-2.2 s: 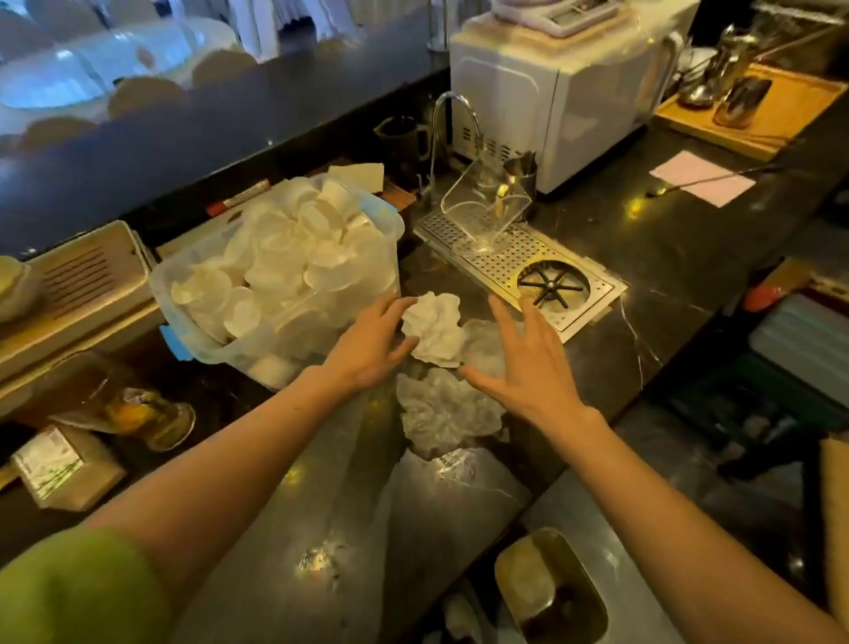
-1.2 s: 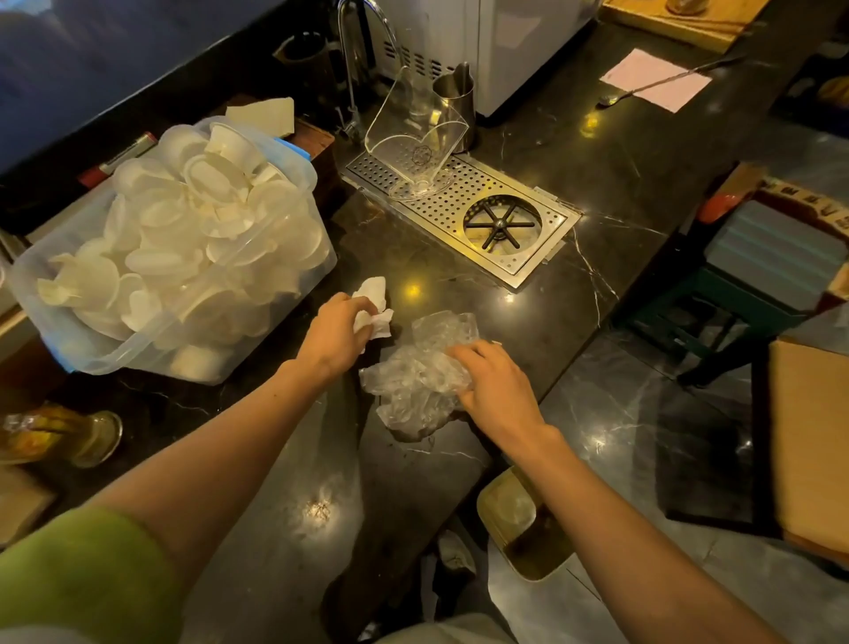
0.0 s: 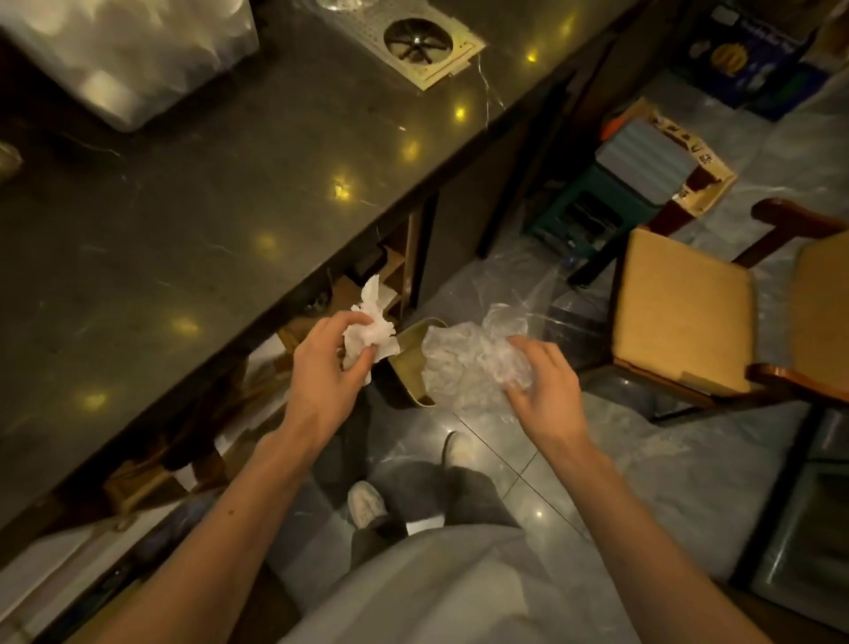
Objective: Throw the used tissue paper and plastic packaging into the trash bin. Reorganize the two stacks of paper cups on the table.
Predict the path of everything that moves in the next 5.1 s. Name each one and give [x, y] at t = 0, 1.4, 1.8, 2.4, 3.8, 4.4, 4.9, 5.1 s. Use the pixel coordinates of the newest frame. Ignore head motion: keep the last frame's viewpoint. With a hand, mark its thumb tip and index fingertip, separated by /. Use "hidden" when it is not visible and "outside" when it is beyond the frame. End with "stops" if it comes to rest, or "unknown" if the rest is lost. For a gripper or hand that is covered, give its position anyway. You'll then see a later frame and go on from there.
crumpled white tissue: [371, 325] [413, 350] [415, 353] [423, 352] hidden hidden hidden hidden
clear plastic packaging: [474, 359] [439, 361] [435, 371] [441, 358] hidden hidden hidden hidden
left hand: [374, 344]/[372, 316] [412, 354]/[411, 347] [414, 359]/[410, 348] [421, 363]/[417, 353] outside outside outside outside
right hand: [507, 386]/[508, 340] [452, 370]/[448, 352] [443, 380]/[442, 361] [444, 373]/[446, 355] outside outside outside outside

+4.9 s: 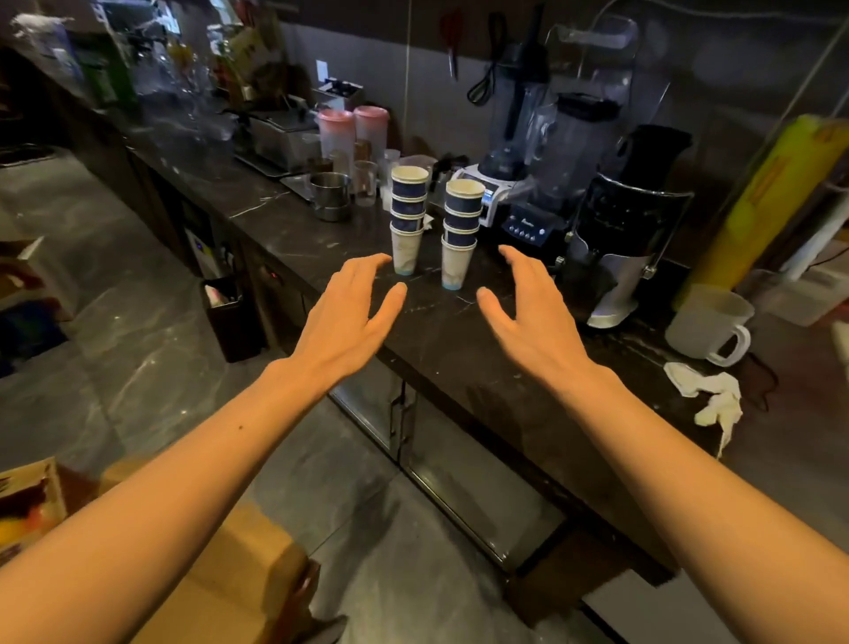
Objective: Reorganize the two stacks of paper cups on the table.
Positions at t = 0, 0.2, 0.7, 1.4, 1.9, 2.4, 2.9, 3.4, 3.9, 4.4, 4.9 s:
white paper cup: [464, 189] [464, 189] [464, 189] [463, 182] [464, 176] [492, 138] [508, 263] [495, 260] [474, 245] stops
blue paper cup: [463, 204] [463, 204] [463, 204] [463, 204] [463, 204] [463, 204] [463, 204] [463, 204] [454, 207] [503, 222] [483, 250]
left hand: [405, 285]/[392, 254] [434, 259]/[421, 234] [467, 219]/[446, 196] [464, 211]/[456, 188] [464, 212]/[458, 191] [465, 211]/[458, 190] [465, 225]/[459, 200] [459, 235]/[457, 211] [449, 241]/[451, 217] stops
right hand: [483, 284]/[505, 240] [493, 246]/[513, 212] [480, 200]/[501, 177] [456, 193]/[479, 176] [456, 185]/[484, 170] [506, 149]/[540, 137] [501, 278]/[545, 264] [488, 272]/[535, 254] [440, 194]/[473, 180] [491, 207]/[533, 200] [473, 240]/[509, 228]

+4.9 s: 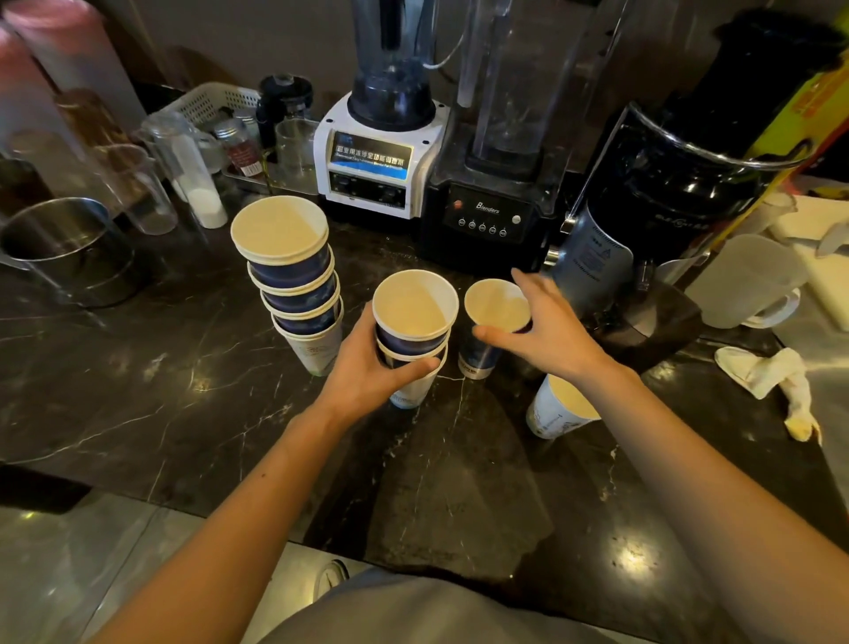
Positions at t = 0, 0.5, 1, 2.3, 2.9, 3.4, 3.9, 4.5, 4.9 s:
blue paper cup: [488, 328] [481, 345] stops
white paper cup: [415, 305] [414, 305] [411, 296] [623, 354] [596, 373] [570, 391] stops
blue paper cup: [411, 343] [411, 343] [411, 343] [411, 343] [411, 343] [505, 208] [493, 307] stops
white paper cup: hidden hidden hidden hidden hidden [412, 328] [412, 328] [409, 324] [517, 251]
left hand: [434, 363]/[399, 294] [428, 357]/[397, 295] [428, 346]/[402, 289] [431, 358]/[394, 295] [429, 366]/[394, 299] stops
right hand: [475, 327]/[512, 268] [412, 341]/[424, 261] [409, 335]/[413, 339] [645, 364]/[644, 371] [478, 355]/[470, 310] [565, 220]/[558, 213] [503, 333]/[500, 321] [432, 351]/[422, 356] [591, 246]/[583, 244]

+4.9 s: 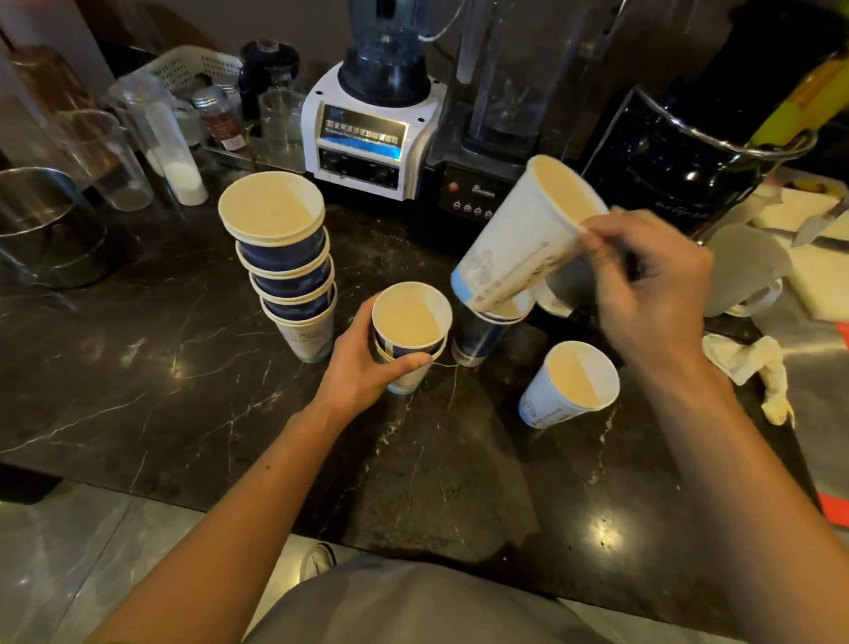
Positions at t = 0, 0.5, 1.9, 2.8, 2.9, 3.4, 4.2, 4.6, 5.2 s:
white paper cup: [527, 236] [621, 343] [583, 376] [583, 376] [583, 376] [583, 376] [583, 376] hidden hidden
blue paper cup: [411, 323] [411, 323] [506, 276] [502, 288] stops
nested white paper cups: [406, 377] [406, 377] [409, 356] [457, 337] [489, 329] [515, 318] [634, 346] [584, 381] [587, 377]
blue paper cup: [283, 251] [283, 251] [283, 251] [283, 251] [283, 251] [283, 251] [299, 256] [296, 258] [278, 253]
blue paper cup: [292, 281] [292, 281] [292, 281] [292, 281] [292, 281] [303, 282] [321, 283] [319, 286] [275, 284]
blue paper cup: [300, 308] [300, 308] [300, 308] [300, 308] [300, 308] [300, 308] [319, 314] [317, 317] [300, 315]
left hand: [424, 356]/[392, 294] [423, 355]/[387, 294] [427, 379]/[393, 313] [461, 351]/[431, 265] [465, 325]/[434, 246] [355, 254]/[284, 168] [323, 267]/[282, 204] [322, 271]/[277, 194] [316, 270]/[252, 209]
right hand: [600, 232]/[591, 230] [665, 364]/[648, 354] [521, 294]/[514, 289] [459, 362]/[490, 274] [486, 355]/[520, 272] [510, 345]/[556, 262] [603, 373]/[687, 304] [561, 402]/[616, 344] [301, 264]/[344, 187]

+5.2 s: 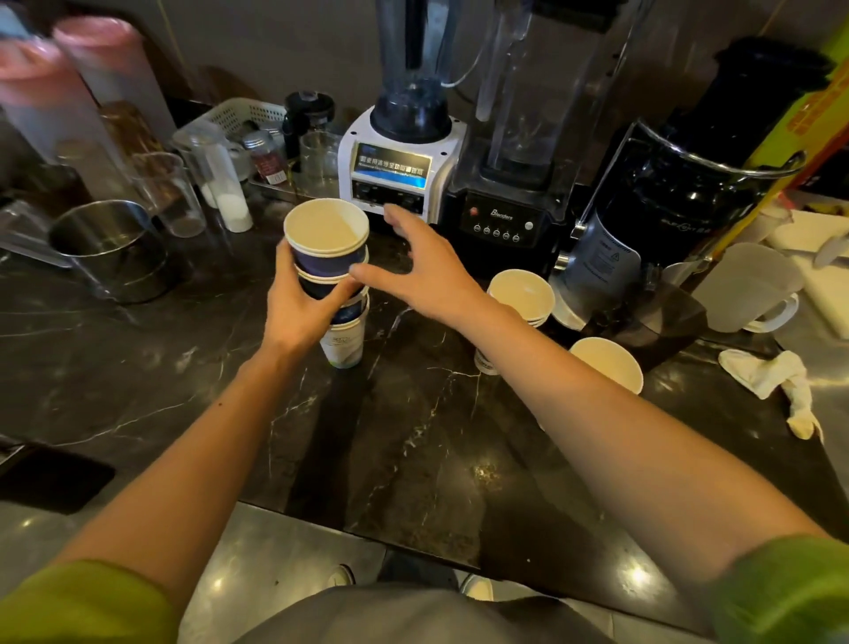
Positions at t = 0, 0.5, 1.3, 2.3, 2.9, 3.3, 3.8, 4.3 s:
white paper cup: [326, 226] [378, 241] [462, 187] [607, 362] stops
blue paper cup: [330, 260] [371, 276] [416, 284] [427, 285] [544, 203] [517, 288] stops
white paper cup: hidden hidden hidden hidden [413, 301] [413, 302] [412, 299] [551, 214]
blue paper cup: [325, 288] [374, 309] [418, 328] [416, 330] [408, 337] [405, 339] [398, 336] [418, 315]
blue paper cup: [346, 313] [387, 335] [423, 341] [432, 350] [421, 352] [421, 354] [409, 355] [423, 352]
nested white paper cups: [344, 345] [383, 366] [416, 365] [422, 375] [411, 375] [409, 375] [402, 374] [412, 374]
left hand: [357, 279]/[304, 229] [401, 305]/[366, 246] [428, 310]/[395, 263] [434, 337]/[396, 272] [429, 342]/[395, 279] [430, 344]/[395, 282] [430, 346]/[400, 287] [432, 346]/[403, 286]
right hand: [347, 271]/[382, 209] [367, 266]/[402, 198] [488, 177]/[497, 196] [494, 338]/[500, 280] [575, 211]/[575, 213] [503, 317]/[504, 284] [423, 327]/[421, 335] [610, 207]/[602, 212]

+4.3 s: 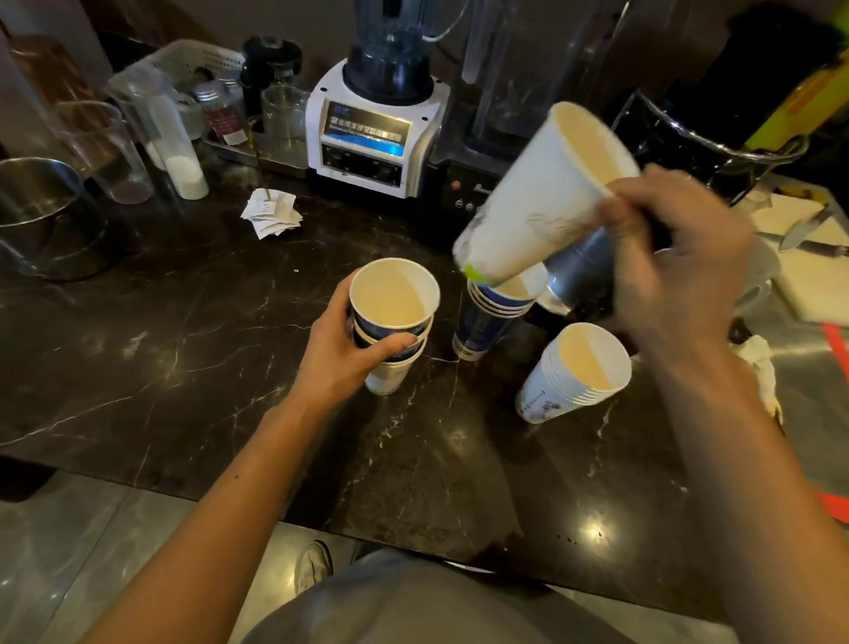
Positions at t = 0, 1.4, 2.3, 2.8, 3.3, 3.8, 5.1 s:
white paper cup: [547, 197] [594, 355] [594, 355] [594, 355] hidden hidden hidden
blue paper cup: [393, 305] [561, 150] [513, 267] [513, 267] [513, 267] [513, 267] hidden
white paper cup: hidden [391, 314] [389, 311] [652, 253] [596, 350] [606, 347] [606, 347]
blue paper cup: [399, 355] [388, 351] [381, 351] [394, 326] [393, 330] [420, 292] [515, 261]
nested white paper cups: [387, 378] [387, 380] [385, 383] [393, 380] [392, 382] [394, 368] [478, 332]
left hand: [408, 338]/[375, 270] [404, 357]/[372, 287] [405, 363]/[375, 293] [405, 363]/[377, 292] [403, 376]/[373, 303] [408, 380]/[380, 310] [494, 365]/[471, 267]
right hand: [613, 192]/[602, 196] [621, 163]/[611, 144] [419, 318]/[413, 323] [732, 252]/[714, 255] [558, 365]/[555, 339] [452, 290]/[438, 284] [485, 366]/[497, 333]

